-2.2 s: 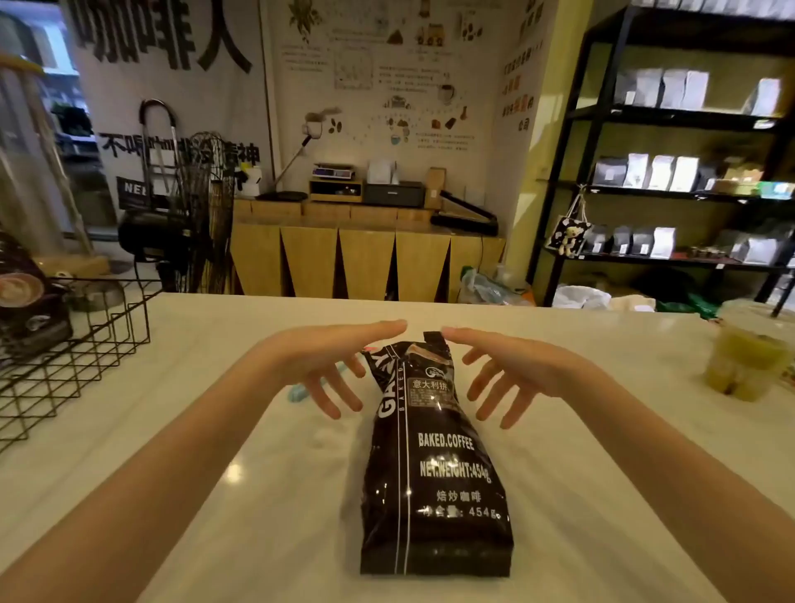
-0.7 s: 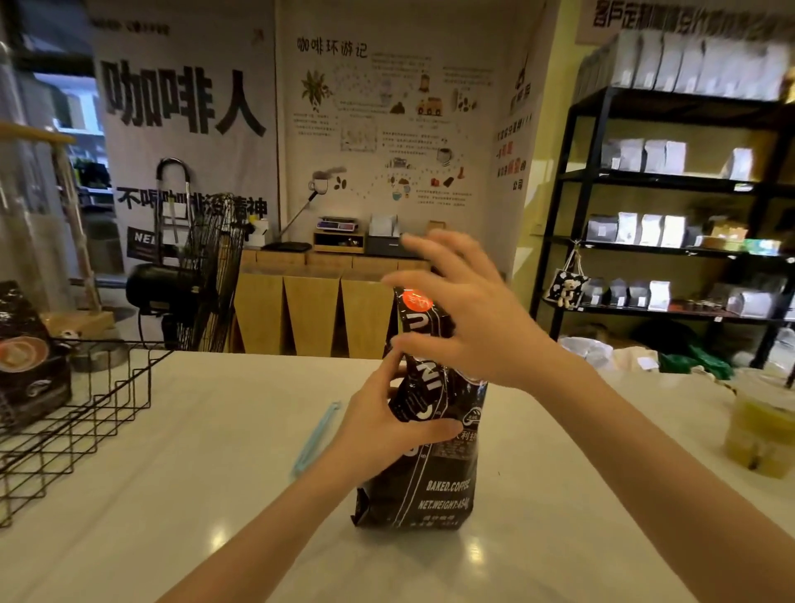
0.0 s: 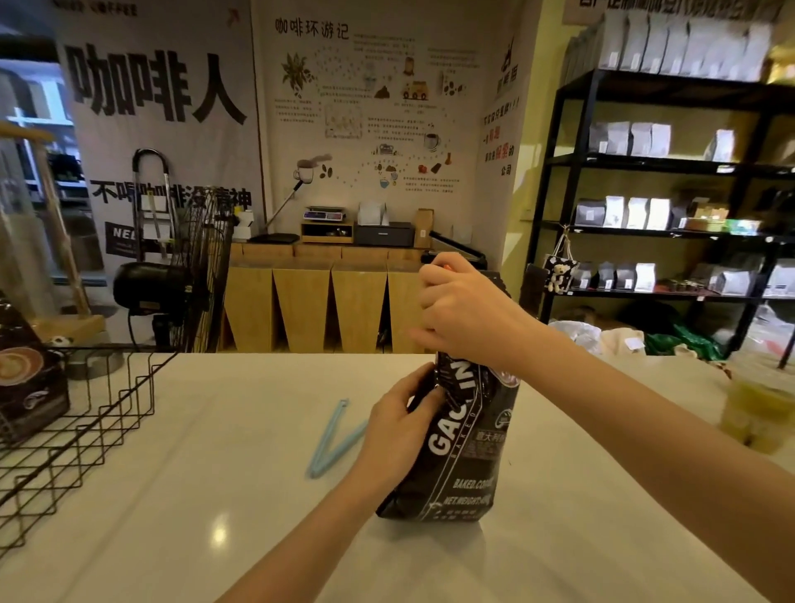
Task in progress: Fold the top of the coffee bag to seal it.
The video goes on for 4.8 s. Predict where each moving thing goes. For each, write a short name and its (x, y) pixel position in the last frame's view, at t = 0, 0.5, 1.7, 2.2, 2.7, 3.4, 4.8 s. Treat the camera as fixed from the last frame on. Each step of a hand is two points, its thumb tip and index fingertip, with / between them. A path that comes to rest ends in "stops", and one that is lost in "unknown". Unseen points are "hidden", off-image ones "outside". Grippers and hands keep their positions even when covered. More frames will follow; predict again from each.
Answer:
dark brown coffee bag: (462, 404) (479, 398) (480, 416) (498, 415) (503, 419) (495, 420) (405, 409)
left hand: (443, 384)/(453, 360) (459, 388)/(446, 360) (497, 440)/(448, 390) (489, 438)/(478, 403) (502, 419)/(479, 399) (474, 413)/(470, 398) (484, 308)/(467, 315)
right hand: (400, 318)/(433, 328) (425, 309)/(455, 327) (412, 301)/(451, 312) (457, 282)/(488, 311) (476, 268)/(489, 303) (474, 269)/(487, 308) (430, 428)/(442, 395)

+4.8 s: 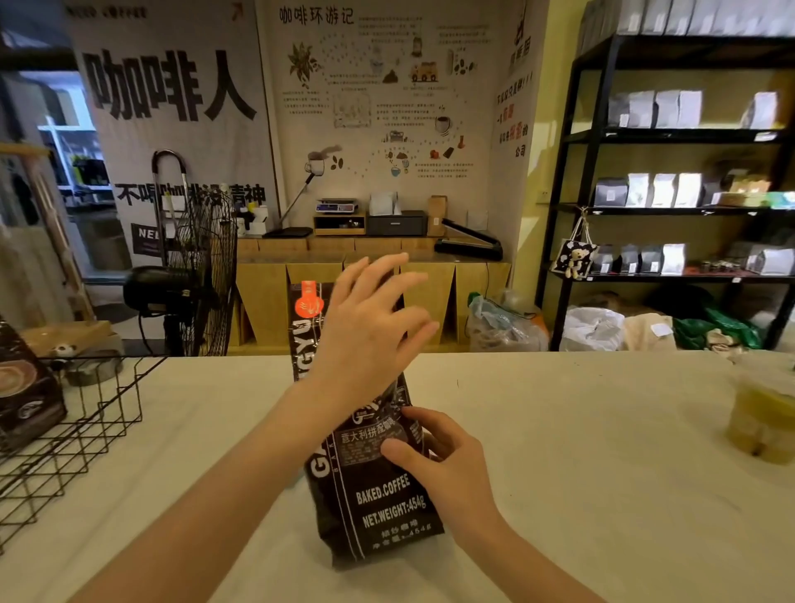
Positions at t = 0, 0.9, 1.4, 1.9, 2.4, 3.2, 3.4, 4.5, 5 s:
dark brown coffee bag: (364, 423) (357, 411) (368, 419) (361, 428) (360, 420) (357, 419) (358, 418) (344, 412) (355, 411)
left hand: (434, 321)/(422, 327) (383, 270)/(367, 309) (412, 284)/(389, 316) (399, 278)/(368, 315) (391, 275)/(367, 312) (383, 277)/(360, 318) (383, 277)/(360, 318) (346, 274)/(335, 319) (369, 276)/(353, 321)
right hand: (379, 447)/(398, 410) (398, 440)/(407, 409) (406, 394)/(392, 380) (407, 399)/(383, 402) (422, 431)/(391, 463) (417, 462)/(386, 473) (414, 462)/(387, 468) (400, 447)/(406, 415) (407, 442)/(414, 438)

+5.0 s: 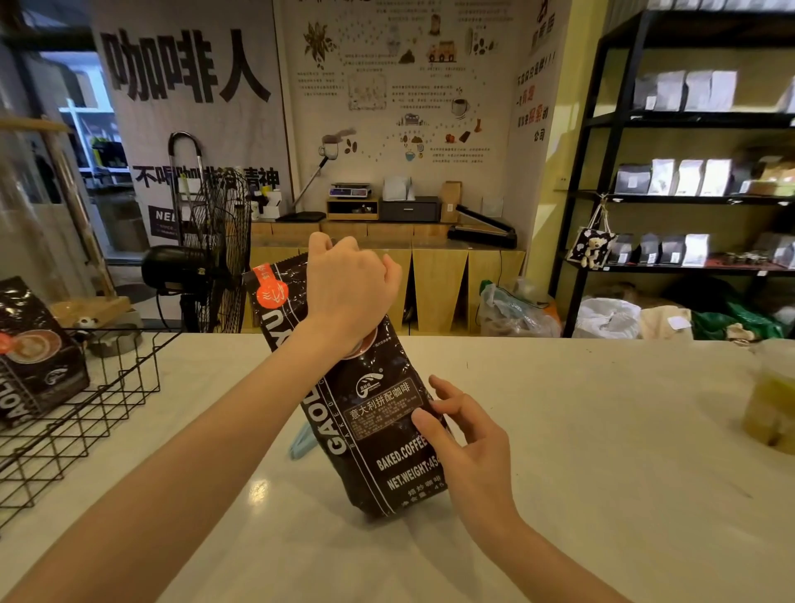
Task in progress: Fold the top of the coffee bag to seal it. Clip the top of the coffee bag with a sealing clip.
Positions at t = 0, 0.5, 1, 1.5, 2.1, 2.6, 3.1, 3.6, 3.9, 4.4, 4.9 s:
dark brown coffee bag: (365, 383) (389, 388) (413, 387) (428, 398) (426, 398) (425, 410) (426, 415) stops
light blue sealing clip: (303, 440) (303, 440) (303, 440) (303, 440) (303, 440) (303, 440) (303, 440) (303, 440) (303, 440) (303, 440) (331, 415)
left hand: (381, 251)/(364, 296) (462, 275)/(432, 279) (384, 334)/(389, 322) (397, 326)/(412, 333) (388, 302)/(403, 283) (405, 317)/(403, 311) (395, 310)/(410, 326) (393, 309)/(411, 321) (390, 304)/(411, 322) (371, 350)/(379, 349) (319, 436)/(315, 427)
right hand: (415, 414)/(422, 411) (406, 394)/(418, 344) (443, 379)/(439, 356) (456, 323)/(447, 320) (469, 309)/(464, 283) (462, 320)/(458, 308) (460, 322)/(451, 301) (463, 321)/(453, 309) (468, 305)/(452, 311) (454, 325)/(451, 314) (457, 325)/(453, 318)

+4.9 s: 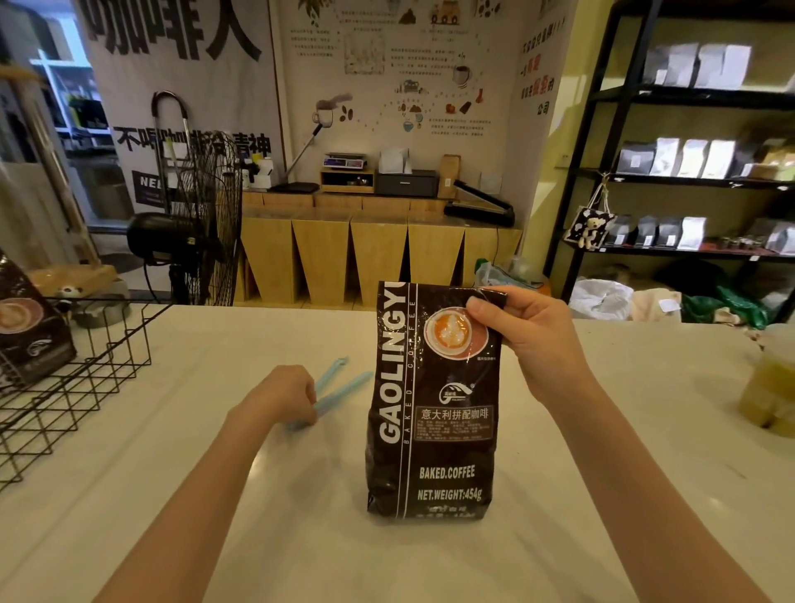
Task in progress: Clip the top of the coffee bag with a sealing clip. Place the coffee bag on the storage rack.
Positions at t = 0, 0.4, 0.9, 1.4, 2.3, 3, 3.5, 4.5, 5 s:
dark brown coffee bag: (435, 398) (438, 399) (436, 400) (436, 400) (436, 402) (440, 412) (442, 417) (438, 414) (410, 396)
light blue sealing clip: (330, 392) (365, 264) (434, 287) (447, 289) (454, 289) (488, 291) (506, 301) (495, 308) (432, 292)
left hand: (318, 413)/(314, 404) (324, 281)/(337, 276) (389, 298)/(392, 266) (405, 303)/(411, 264) (403, 304)/(412, 272) (496, 297)/(497, 279) (493, 306)/(494, 283) (440, 354)/(381, 312) (384, 367)/(375, 335)
right hand: (469, 302)/(465, 295) (470, 303)/(466, 296) (469, 306)/(467, 288) (487, 286)/(474, 251) (499, 300)/(485, 283) (513, 317)/(495, 291) (510, 321)/(508, 296) (506, 315)/(496, 297) (433, 355)/(428, 339)

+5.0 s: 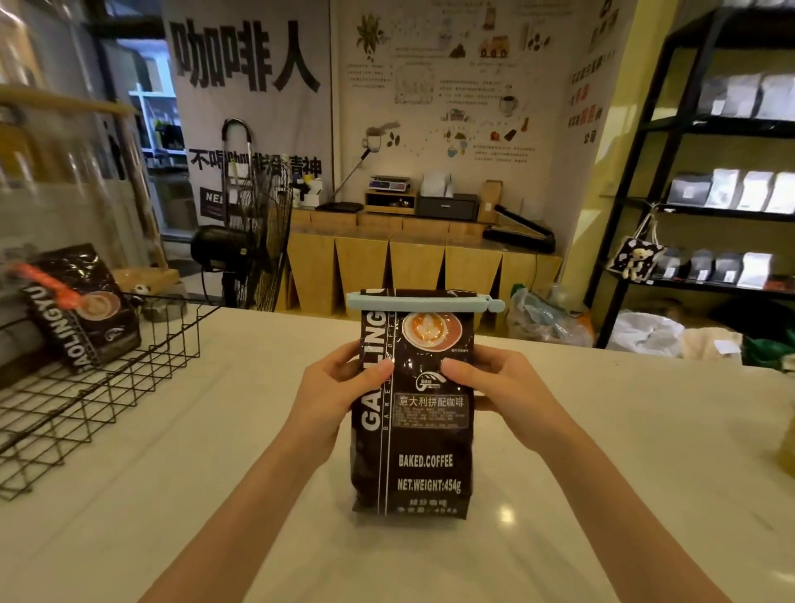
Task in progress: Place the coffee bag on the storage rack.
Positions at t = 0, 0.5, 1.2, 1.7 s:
dark brown coffee bag: (414, 400) (139, 275) outside outside
light blue sealing clip: (425, 303) (132, 177) outside outside
left hand: (392, 371)/(388, 343) (105, 251)/(98, 227) outside outside
right hand: (438, 365)/(436, 350) (180, 244)/(173, 234) outside outside

